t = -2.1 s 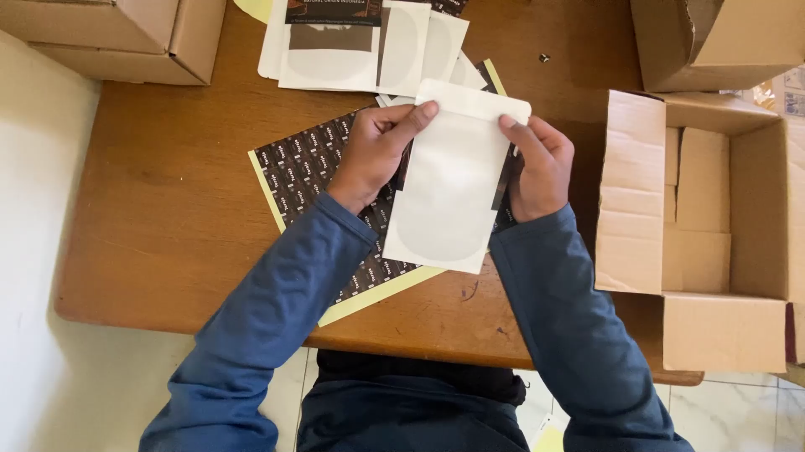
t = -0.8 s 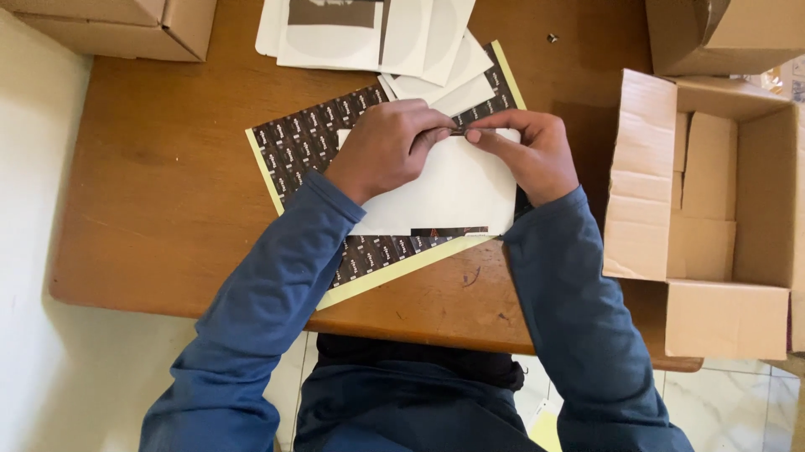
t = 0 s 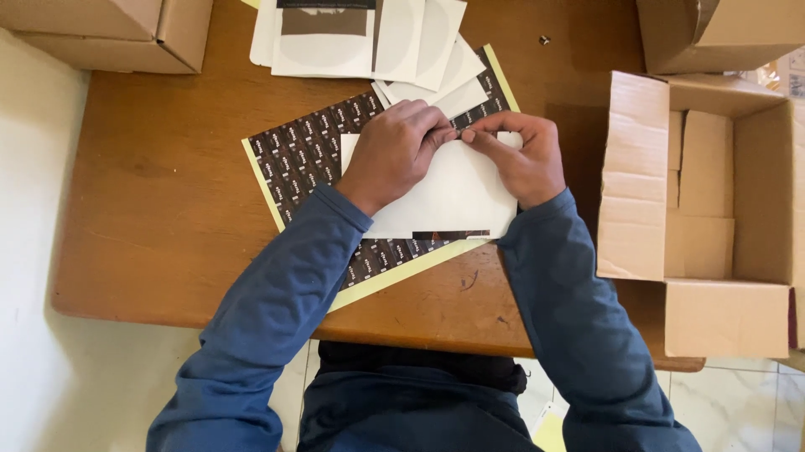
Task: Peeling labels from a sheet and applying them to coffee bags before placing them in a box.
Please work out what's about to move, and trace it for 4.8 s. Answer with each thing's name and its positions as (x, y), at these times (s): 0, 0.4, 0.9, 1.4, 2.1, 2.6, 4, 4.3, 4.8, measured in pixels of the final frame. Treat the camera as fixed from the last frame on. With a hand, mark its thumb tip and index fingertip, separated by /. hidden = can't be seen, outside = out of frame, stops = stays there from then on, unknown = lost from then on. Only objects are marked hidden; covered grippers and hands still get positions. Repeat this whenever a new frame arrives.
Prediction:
left hand: (453, 130)/(445, 135) (452, 128)/(445, 129) (451, 133)/(444, 133) (446, 129)/(435, 132) (435, 128)/(440, 133) (417, 136)/(448, 122) (436, 121)/(426, 125) (433, 121)/(424, 127) (419, 118)/(434, 110)
right hand: (463, 134)/(468, 128) (462, 133)/(462, 125) (460, 135)/(462, 128) (465, 130)/(469, 126) (469, 132)/(474, 126) (469, 134)/(473, 127) (473, 124)/(477, 120) (474, 127)/(484, 120) (481, 118)/(490, 117)

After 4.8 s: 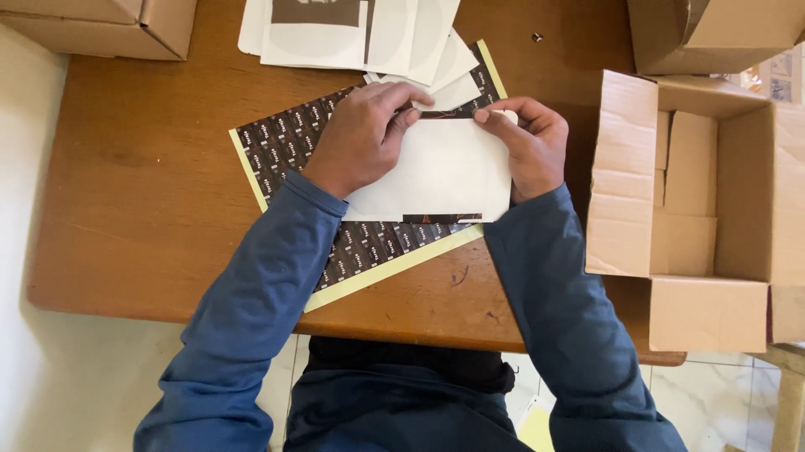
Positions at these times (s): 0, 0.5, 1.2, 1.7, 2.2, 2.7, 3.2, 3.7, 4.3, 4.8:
white coffee bag with dark label: (424, 167) (413, 176) (415, 187) (423, 185) (425, 186) (424, 187) (417, 193) (410, 184) (402, 181) (414, 183)
left hand: (413, 113)/(429, 105) (450, 125)/(446, 127) (443, 123)/(445, 127) (435, 131)/(432, 131) (423, 131)/(436, 123) (400, 142)/(438, 101) (444, 141)/(434, 140) (434, 132)/(428, 134) (425, 127)/(423, 128) (403, 134)/(428, 127)
right hand: (476, 114)/(485, 113) (467, 116)/(474, 112) (463, 121)/(469, 117) (469, 114)/(475, 113) (471, 114)/(476, 116) (470, 115)/(475, 118) (449, 134)/(454, 135) (458, 131)/(463, 127) (462, 124)/(468, 121) (463, 119)/(468, 120)

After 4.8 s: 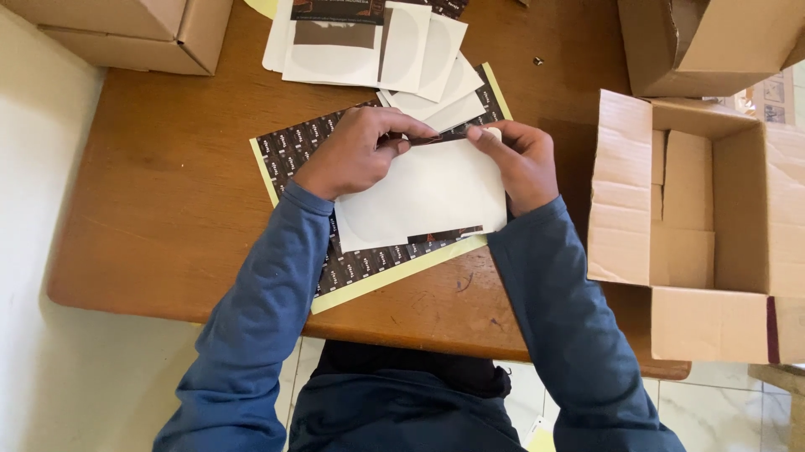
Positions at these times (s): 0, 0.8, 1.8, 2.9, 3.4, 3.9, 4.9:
white coffee bag with dark label: (419, 190) (417, 199) (423, 199) (425, 201) (427, 201) stops
left hand: (410, 143)/(434, 137) (436, 144)/(432, 149) (424, 164)/(443, 144) (442, 150)/(447, 148) (426, 154)/(453, 145) (407, 167)/(449, 148) (430, 160)/(444, 159)
right hand: (467, 131)/(471, 132) (457, 140)/(462, 134) (475, 124)/(468, 138) (457, 145)/(464, 141) (460, 142)/(464, 135) (458, 144)/(462, 141) (462, 139)/(464, 140)

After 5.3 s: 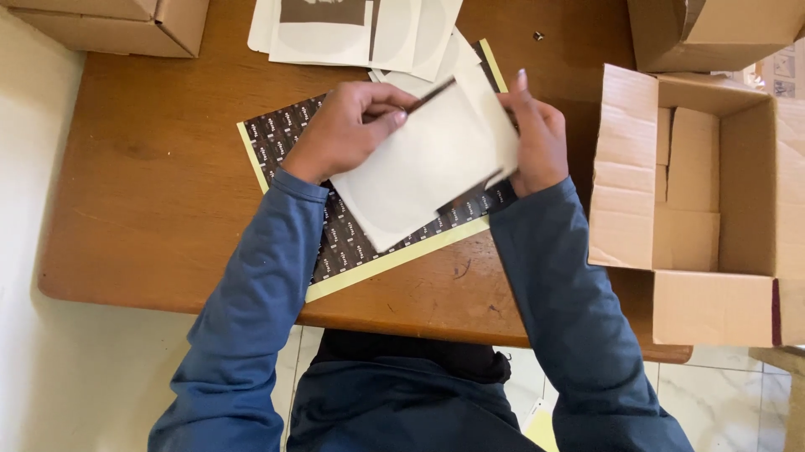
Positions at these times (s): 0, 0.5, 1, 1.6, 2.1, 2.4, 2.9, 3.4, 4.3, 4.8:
white coffee bag with dark label: (425, 161) (429, 151) (438, 161) (444, 169) (445, 158) (439, 151) (439, 149) (434, 146) (429, 150) (424, 144)
left hand: (403, 117)/(418, 105) (411, 102)/(414, 99) (416, 102)/(422, 98) (425, 114)/(426, 109) (414, 91)/(410, 91) (408, 83)/(399, 90) (406, 81)/(395, 92) (401, 78)/(393, 86) (412, 87)/(407, 75) (406, 81)/(401, 65)
right hand: (519, 76)/(488, 107) (490, 97)/(484, 101) (489, 97)/(488, 93) (489, 95)/(486, 92) (548, 77)/(485, 95) (498, 92)/(486, 104) (493, 96)/(484, 106) (488, 98)/(480, 104) (481, 100)/(476, 110) (472, 107)/(470, 113)

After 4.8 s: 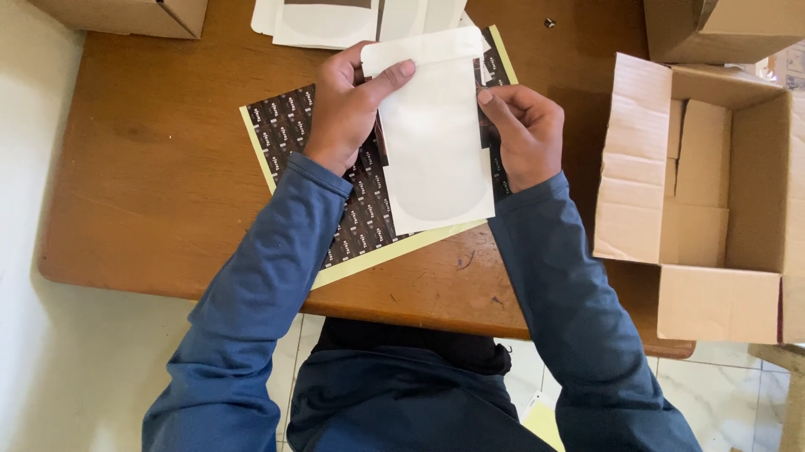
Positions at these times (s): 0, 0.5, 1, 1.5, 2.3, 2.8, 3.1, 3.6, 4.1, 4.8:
white coffee bag with dark label: (430, 132) (424, 119) (426, 112) (422, 105) (428, 134) (446, 164) stops
left hand: (414, 66)/(409, 49) (398, 54)/(392, 46) (391, 45)/(385, 32) (381, 37)/(376, 28) (387, 116)/(389, 69) (419, 109)/(413, 111) (436, 108)/(423, 120) (416, 144)/(424, 114) (434, 121)/(428, 125) (432, 113)/(431, 119)
right hand: (480, 94)/(478, 100) (478, 97)/(478, 104) (481, 95)/(479, 106) (480, 95)/(480, 107) (473, 107)/(471, 102) (475, 115)/(462, 110) (472, 118)/(459, 113) (475, 115)/(462, 112) (470, 118)/(458, 115) (478, 115)/(465, 111)

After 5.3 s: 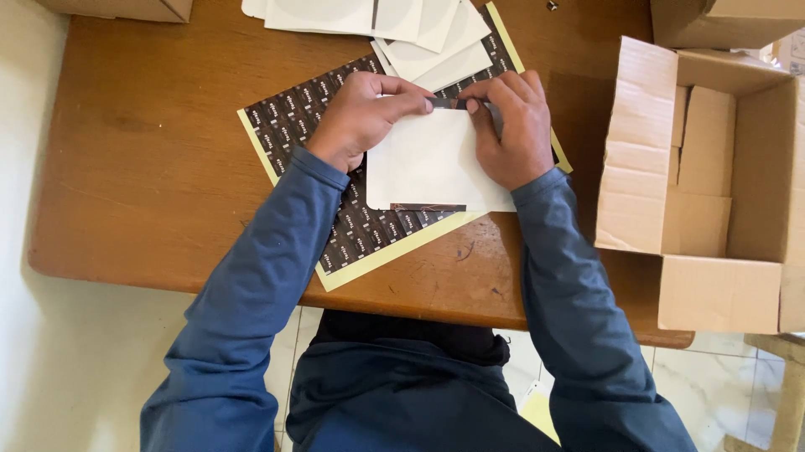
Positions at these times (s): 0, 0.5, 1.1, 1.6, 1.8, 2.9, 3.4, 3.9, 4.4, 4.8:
white coffee bag with dark label: (450, 156) (450, 156) (450, 157) (452, 157) (452, 158) (449, 157) (458, 158) (468, 155) (465, 159) (467, 162)
left hand: (431, 106)/(431, 103) (428, 109)/(430, 107) (430, 97)/(428, 101) (431, 106)/(429, 108) (429, 105)/(429, 110) (449, 102)/(429, 110) (441, 115)/(438, 109) (425, 125)/(445, 102) (452, 110)/(445, 116) (455, 115)/(448, 119)

